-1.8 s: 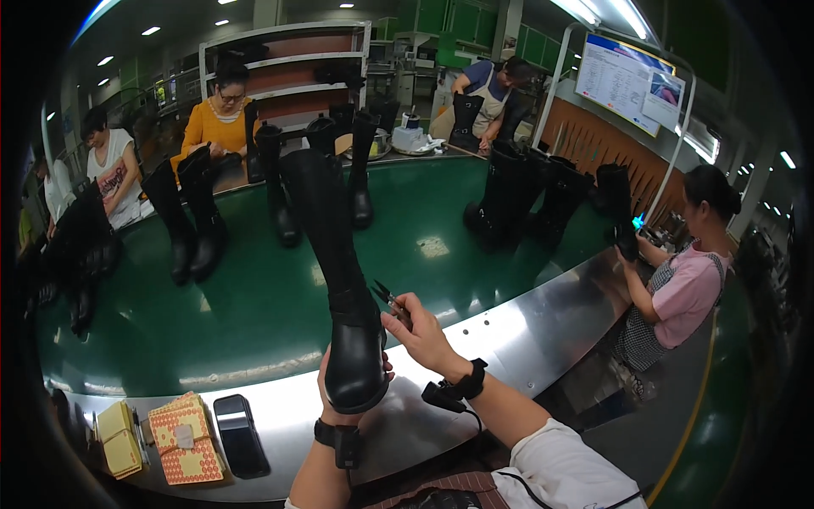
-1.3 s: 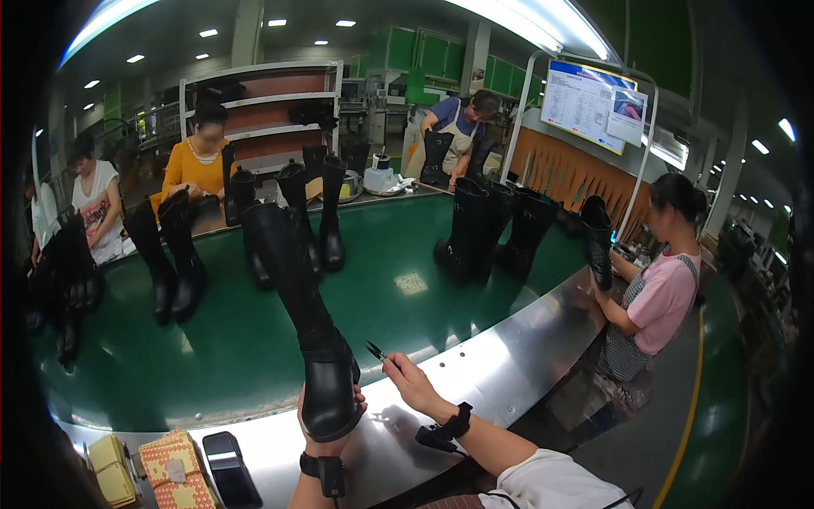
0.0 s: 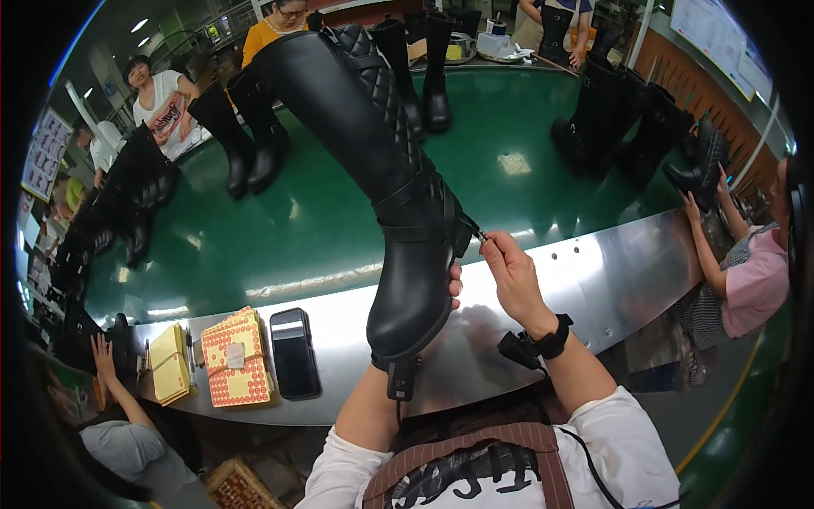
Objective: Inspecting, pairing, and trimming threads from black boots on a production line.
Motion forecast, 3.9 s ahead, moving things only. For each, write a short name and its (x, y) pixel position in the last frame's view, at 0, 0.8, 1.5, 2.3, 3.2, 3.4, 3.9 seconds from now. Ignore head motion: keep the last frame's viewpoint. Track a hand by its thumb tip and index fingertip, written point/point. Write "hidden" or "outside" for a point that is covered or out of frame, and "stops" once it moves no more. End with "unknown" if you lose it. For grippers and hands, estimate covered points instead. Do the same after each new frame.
tall black boot with quilted back: (394, 188) (396, 183) (387, 173) (452, 152) (408, 181) (413, 175) (403, 176)
small metal thread snips: (476, 230) (510, 205) (600, 243) (604, 250) stops
left hand: (426, 268)/(447, 253) (399, 258)/(448, 254) (386, 248)/(414, 228) (453, 263)/(420, 240) (411, 269)/(382, 251) (434, 282)/(382, 250) (418, 282)/(373, 252)
right hand: (484, 244)/(482, 245) (516, 220)/(519, 225) (612, 251)/(612, 234) (471, 260)/(475, 233) (568, 211)/(561, 212) (553, 218)/(548, 222) (543, 220)/(538, 223)

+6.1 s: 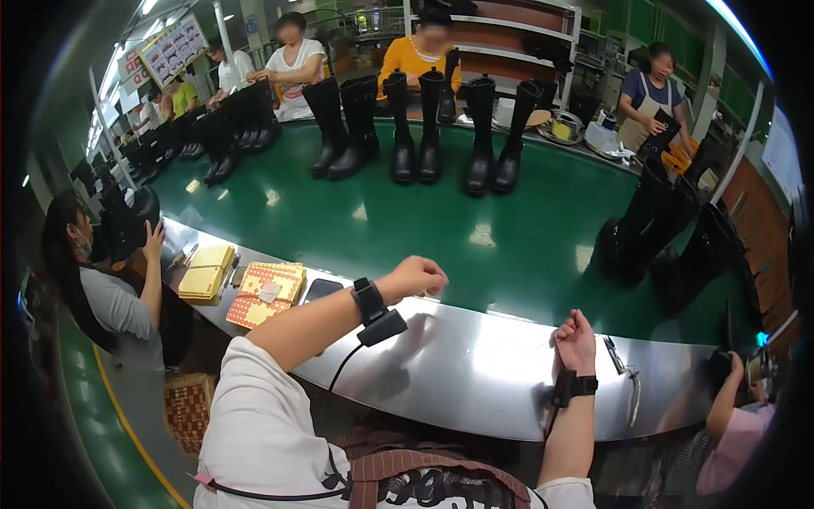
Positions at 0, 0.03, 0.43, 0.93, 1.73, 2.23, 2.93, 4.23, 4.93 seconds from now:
tall black boot with quilted back: (402, 130) (402, 130) (402, 130) (401, 124) (456, 176) (538, 207) (565, 297) (576, 279) (558, 288)
small metal thread snips: (614, 355) (614, 355) (614, 355) (614, 355) (614, 355) (609, 362) (651, 325) (583, 313) (589, 310)
left hand: (447, 281)/(446, 282) (441, 271)/(440, 273) (406, 196)/(393, 192) (409, 184)/(394, 152) (405, 214)/(417, 197) (464, 347)/(481, 289) (422, 411)/(456, 352) (430, 438)/(472, 393) (435, 425)/(473, 378)
right hand: (580, 311)/(574, 313) (580, 311)/(574, 313) (585, 319)/(579, 320) (587, 330)/(582, 332) (567, 336)/(571, 333) (619, 361)/(619, 364) (652, 338)/(647, 341) (590, 326)/(599, 317) (593, 326)/(604, 320)

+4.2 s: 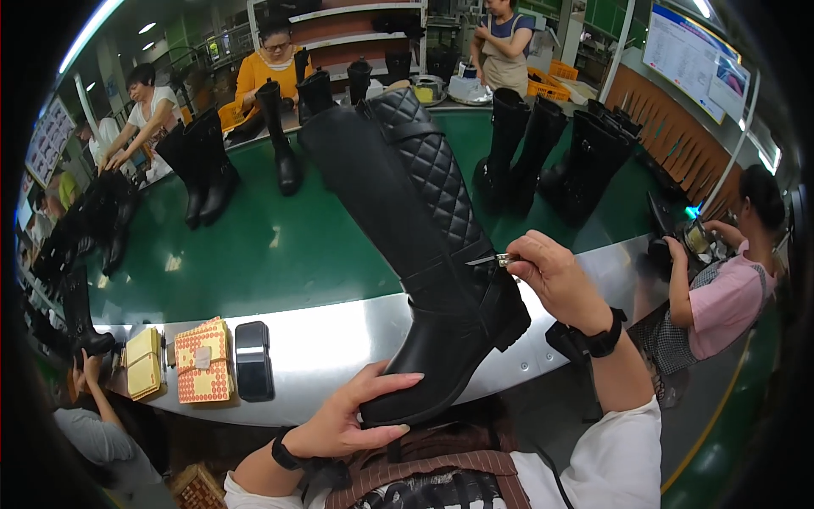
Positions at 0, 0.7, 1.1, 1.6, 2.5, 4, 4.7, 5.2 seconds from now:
tall black boot with quilted back: (430, 252) (420, 257) (422, 253) (424, 258) (219, 219) (209, 177) (239, 155) (231, 166)
small metal thread snips: (493, 260) (499, 254) (490, 251) (490, 229) (527, 261) (543, 298) (549, 302) (581, 275)
left hand: (405, 434)/(419, 377) (403, 419)/(414, 362) (406, 418)/(416, 361) (405, 423)/(416, 364) (331, 301)/(303, 265) (256, 235)/(243, 213) (263, 214)/(260, 197) (331, 255)/(337, 254)
right hand: (506, 268)/(513, 256) (511, 266)/(519, 257) (502, 263)/(510, 248) (504, 239)/(511, 232) (537, 268)/(542, 272) (552, 307)/(558, 309) (554, 306)/(557, 305) (585, 278)/(591, 264)

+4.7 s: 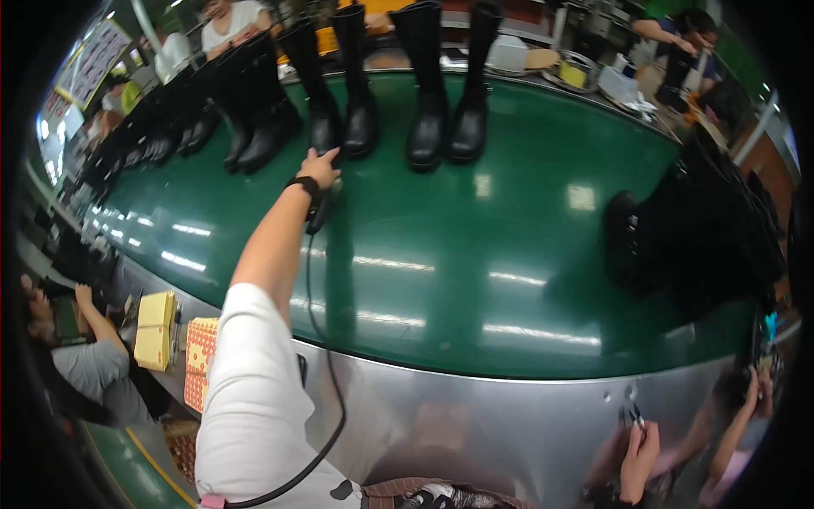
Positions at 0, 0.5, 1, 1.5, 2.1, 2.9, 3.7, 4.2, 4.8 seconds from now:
tall black boot with quilted back: (317, 92) (296, 105) stops
small metal thread snips: (637, 416) (678, 395) (679, 407) stops
left hand: (337, 173)/(338, 148) (429, 354)/(439, 342) (432, 455)/(433, 429) (390, 466)/(393, 433) (375, 446)/(376, 419) (365, 445)/(367, 423) (360, 449)/(364, 428) (353, 454)/(360, 435) (350, 457)/(360, 439)
right hand: (640, 428)/(642, 424) (677, 396)/(690, 384) (551, 432)/(577, 421) (559, 404)/(583, 403) (578, 430)/(588, 432) (562, 438)/(568, 446) (557, 437)/(559, 442) (542, 370)/(539, 399) (559, 331)/(551, 348)

